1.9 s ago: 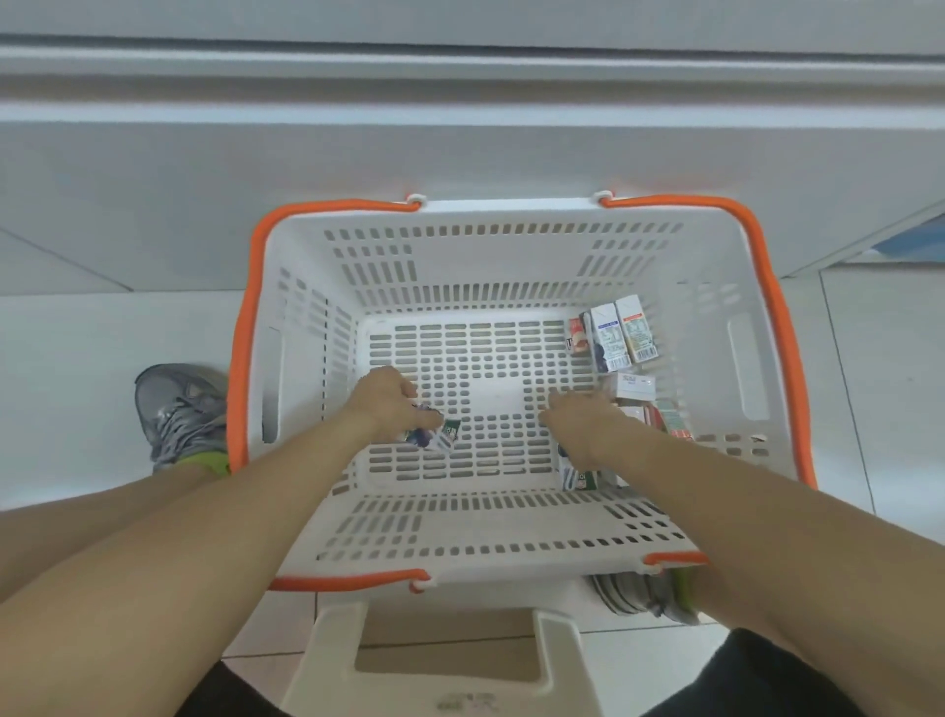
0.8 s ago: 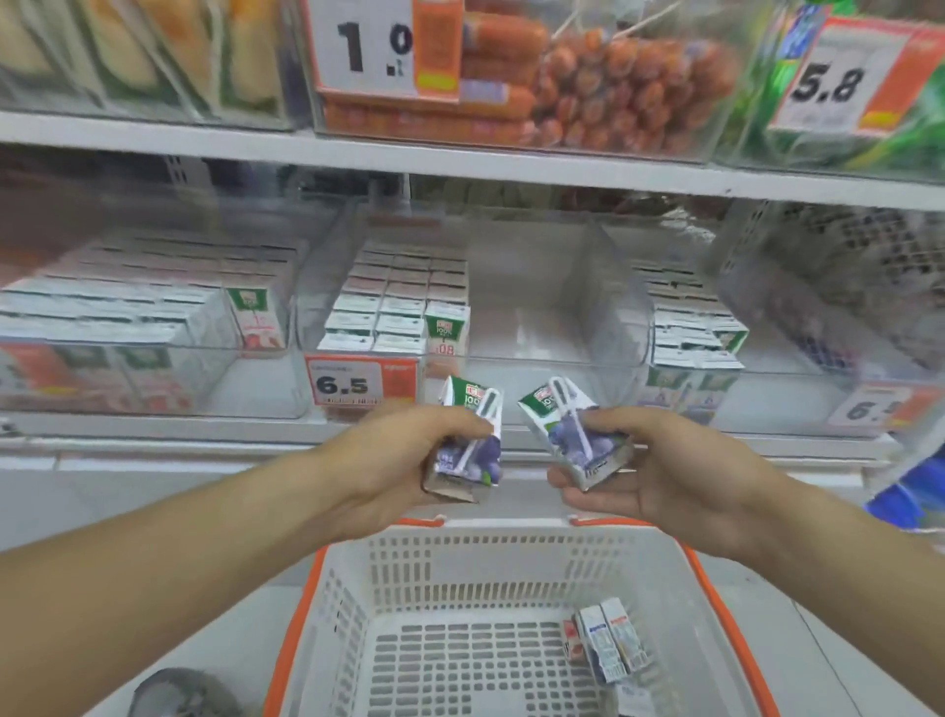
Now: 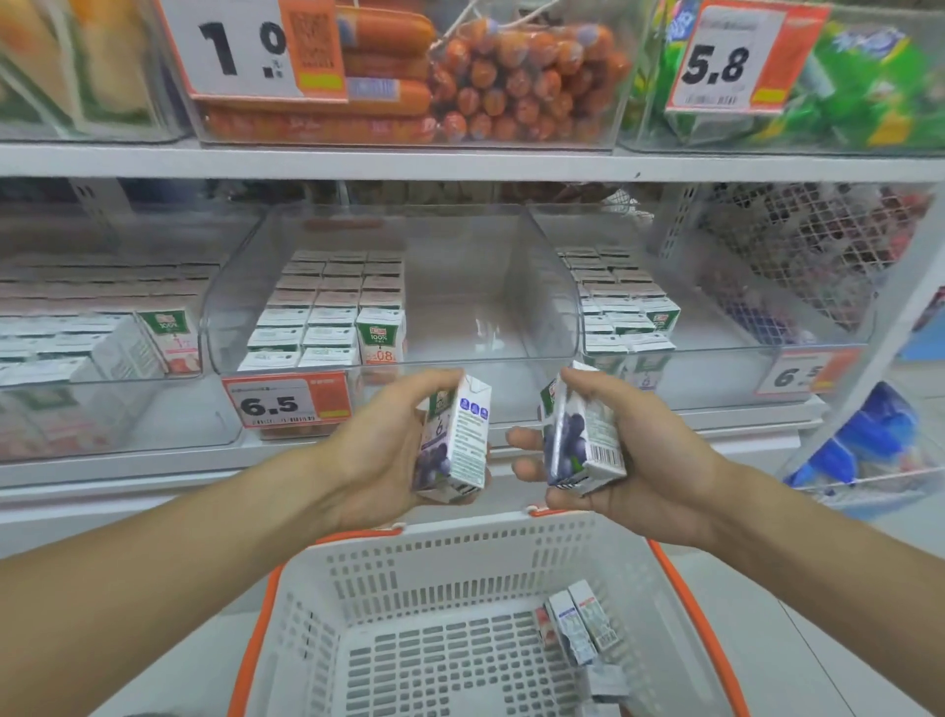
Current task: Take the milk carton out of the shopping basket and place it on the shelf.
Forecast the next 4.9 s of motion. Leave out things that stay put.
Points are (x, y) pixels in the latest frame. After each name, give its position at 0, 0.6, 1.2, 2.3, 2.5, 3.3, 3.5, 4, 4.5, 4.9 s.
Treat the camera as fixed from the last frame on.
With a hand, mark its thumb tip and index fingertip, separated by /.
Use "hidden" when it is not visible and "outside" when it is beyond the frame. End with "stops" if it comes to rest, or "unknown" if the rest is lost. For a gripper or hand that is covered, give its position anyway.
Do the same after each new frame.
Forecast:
purple grape drink carton: (453, 438) (480, 460) (503, 540) (725, 282) (707, 300) (674, 326) stops
purple grape drink carton: (582, 435) (531, 441) (543, 554) (724, 316) (713, 333) (683, 370) stops
purple grape drink carton: (570, 628) (570, 628) (570, 628) (570, 628) (570, 628) (570, 628) (570, 628) (570, 628) (570, 621) (542, 651)
pink peach drink carton: (598, 711) (598, 711) (598, 711) (598, 711) (598, 711) (598, 711) (598, 711) (598, 711) (589, 709) outside
left hand: (483, 384)/(489, 422) (500, 374)/(538, 417) (573, 519)/(548, 487) (627, 373)/(577, 264) (622, 372)/(580, 261) (621, 369)/(577, 265) (611, 358)/(601, 312) (550, 685)/(534, 651) (568, 629)/(557, 583) (556, 661)/(533, 627)
right hand: (553, 374)/(524, 410) (505, 414)/(513, 427) (569, 558)/(515, 461) (738, 351)/(731, 265) (734, 357)/(703, 284) (687, 323)/(690, 304) (693, 365)/(689, 366) outside/(593, 650) outside/(570, 667) outside

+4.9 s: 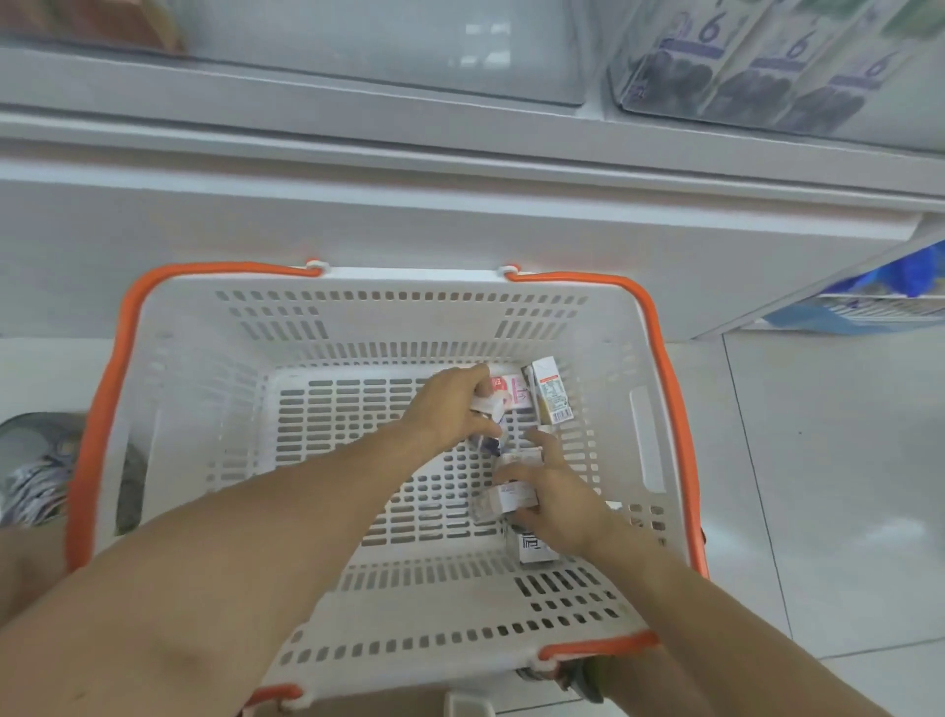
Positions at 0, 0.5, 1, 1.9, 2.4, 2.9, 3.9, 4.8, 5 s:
purple grape drink carton: (489, 421) (461, 420) (210, 436) outside outside hidden outside outside outside
pink peach drink carton: (505, 501) (551, 426) (444, 254) hidden outside outside stops
left hand: (502, 433)/(484, 399) (468, 375)/(471, 385) (455, 357)/(435, 301) unknown
right hand: (512, 514)/(491, 478) (555, 410)/(547, 370) (426, 139)/(458, 108) unknown

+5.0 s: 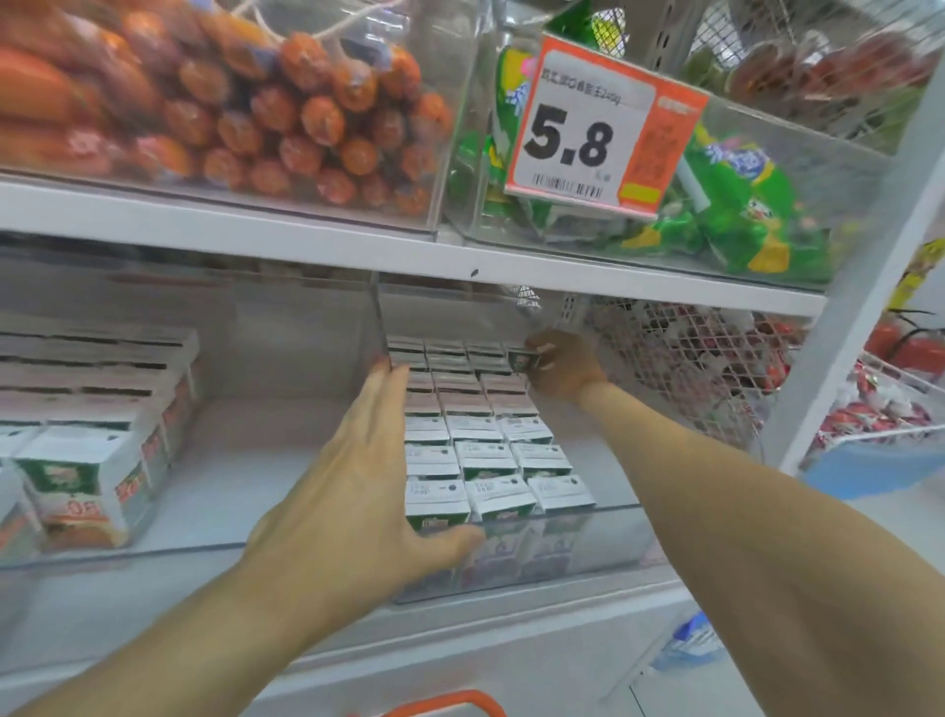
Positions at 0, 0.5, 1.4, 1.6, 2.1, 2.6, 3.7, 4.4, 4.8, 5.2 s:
orange juice drink carton: outside outside outside outside outside outside (86, 468) (60, 528) (69, 521) (69, 521)
left hand: (497, 531)/(395, 339) (492, 530)/(421, 372) outside outside outside outside outside outside outside outside
right hand: (533, 370)/(526, 346) (596, 508)/(588, 494) outside outside outside outside outside/(114, 444) (59, 504)/(91, 470) outside/(94, 591) outside/(83, 585)

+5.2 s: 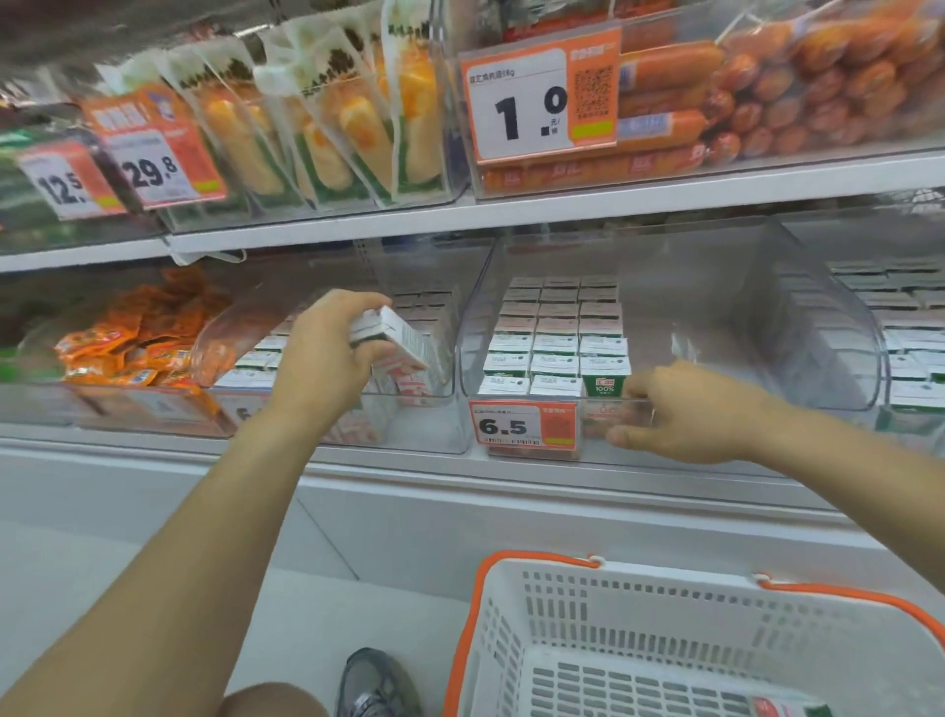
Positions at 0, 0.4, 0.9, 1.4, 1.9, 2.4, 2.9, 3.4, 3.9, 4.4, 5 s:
pink peach drink carton: (388, 342) (410, 365) (405, 377) (400, 388) stops
purple grape drink carton: outside outside outside outside outside outside (752, 687) (619, 592) (573, 512) (568, 478) (607, 522)
orange juice drink carton: outside outside outside outside outside outside (904, 683) (746, 494) (716, 341) (608, 391) (604, 414)
left hand: (388, 348)/(386, 306) (404, 379)/(405, 341) (434, 345)/(442, 341) outside/(655, 699) outside outside (766, 666)/(816, 685) (740, 611)/(696, 588) (637, 525)/(647, 501) (594, 499)/(609, 468) (613, 551)/(598, 507)
right hand: (600, 435)/(636, 421) (603, 432)/(637, 426) (623, 416)/(625, 411) outside outside outside outside/(910, 660) (848, 587)/(777, 472) (724, 336)/(744, 315) (589, 393)/(614, 360) (640, 568)/(573, 451)

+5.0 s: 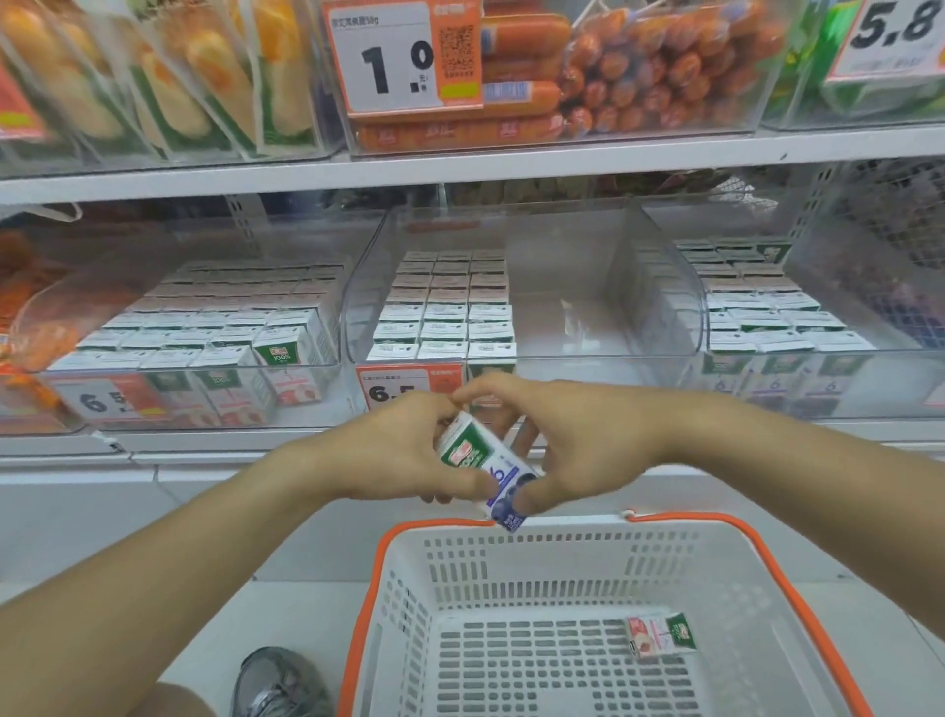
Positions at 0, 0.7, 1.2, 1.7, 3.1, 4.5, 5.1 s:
purple grape drink carton: (489, 469) (943, 222) (828, 238) (786, 250) hidden hidden hidden
pink peach drink carton: (660, 634) (660, 634) hidden hidden (648, 629) (347, 405) (283, 364)
left hand: (492, 491)/(480, 455) (762, 361)/(714, 263) (766, 364)/(701, 262) (759, 368)/(699, 266) (565, 713)/(558, 695) (362, 443)/(355, 377) (277, 358)/(283, 319)
right hand: (515, 503)/(455, 404) (897, 263)/(933, 168) (818, 252)/(827, 211) (773, 275)/(775, 238) (678, 662)/(652, 597) (389, 457)/(372, 383) (423, 438)/(419, 403)

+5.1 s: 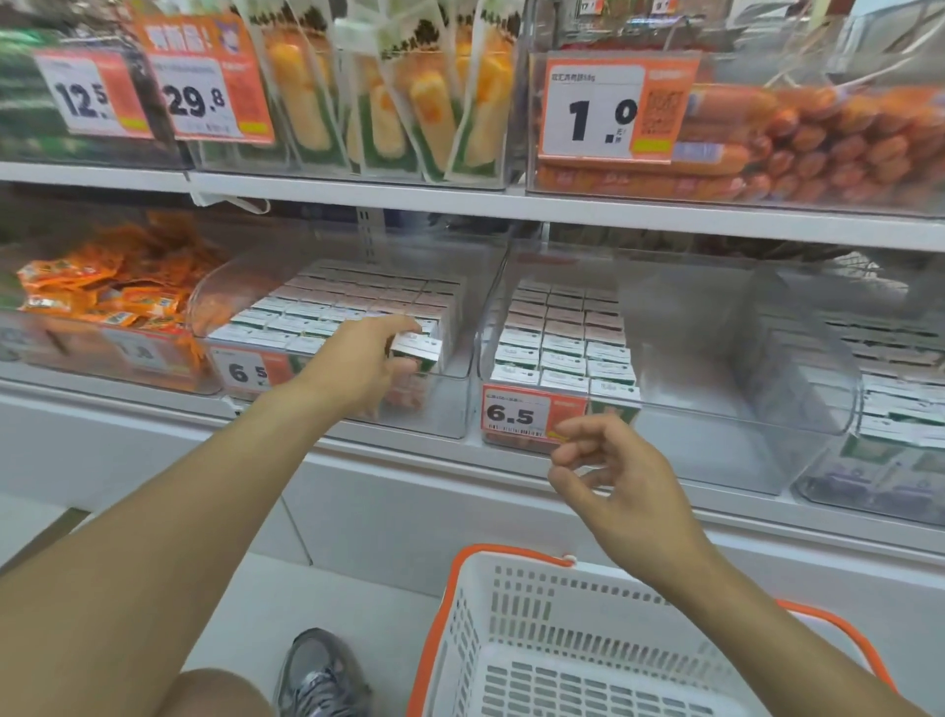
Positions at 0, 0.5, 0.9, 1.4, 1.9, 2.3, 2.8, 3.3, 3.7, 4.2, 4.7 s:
pink peach drink carton: (412, 368) (395, 384) (395, 384) (395, 384) (395, 384) (395, 384) (395, 384) (395, 384) (395, 384) (395, 384) hidden
left hand: (409, 362)/(418, 327) (399, 361)/(385, 320) (340, 386)/(328, 343) (337, 379)/(327, 342) (330, 375)/(330, 346) (336, 379)/(329, 348) (477, 368)/(454, 309) (557, 398)/(483, 287) (562, 396)/(487, 283) (607, 374)/(542, 275) outside/(874, 306)
right hand: (551, 467)/(556, 431) (399, 364)/(393, 339) (368, 313)/(416, 282) (387, 294)/(440, 282) (398, 285)/(433, 279) (360, 310)/(404, 293) (577, 283)/(585, 291) (587, 308)/(626, 308) (577, 292)/(605, 280) (644, 334)/(643, 284) (940, 404)/outside

